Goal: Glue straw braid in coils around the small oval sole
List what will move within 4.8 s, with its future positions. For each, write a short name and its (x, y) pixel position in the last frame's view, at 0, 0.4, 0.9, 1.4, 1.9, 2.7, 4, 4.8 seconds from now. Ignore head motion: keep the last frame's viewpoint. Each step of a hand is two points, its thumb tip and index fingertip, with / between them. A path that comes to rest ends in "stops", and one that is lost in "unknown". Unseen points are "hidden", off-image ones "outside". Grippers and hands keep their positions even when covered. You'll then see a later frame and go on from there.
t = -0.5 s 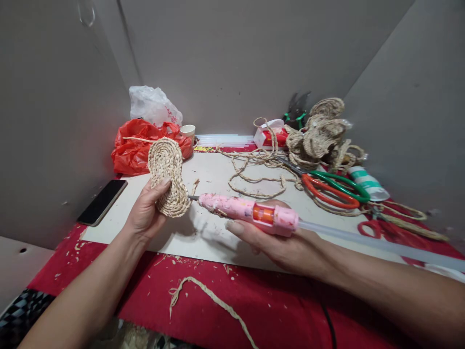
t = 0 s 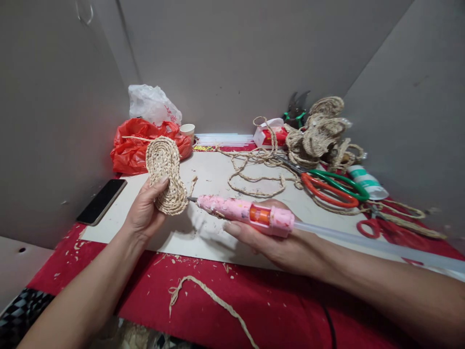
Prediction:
oval woven straw sole: (166, 174) (157, 172) (162, 182) (185, 193) (190, 194) (195, 195) (196, 198) (197, 198)
pink hot glue gun: (248, 212) (256, 204) (217, 211) (220, 206) stops
left hand: (170, 178)/(169, 168) (161, 176)/(161, 165) (165, 187)/(166, 170) (189, 199)/(192, 187) (195, 202)/(196, 185) (201, 206)/(197, 184) (207, 209)/(200, 190) (205, 205)/(198, 190)
right hand: (223, 225)/(215, 222) (228, 218)/(224, 214) (227, 219)/(234, 210) (214, 216)/(214, 217) (211, 219)/(214, 219) (217, 218)/(212, 224) (216, 210)/(216, 220) (210, 216)/(219, 222)

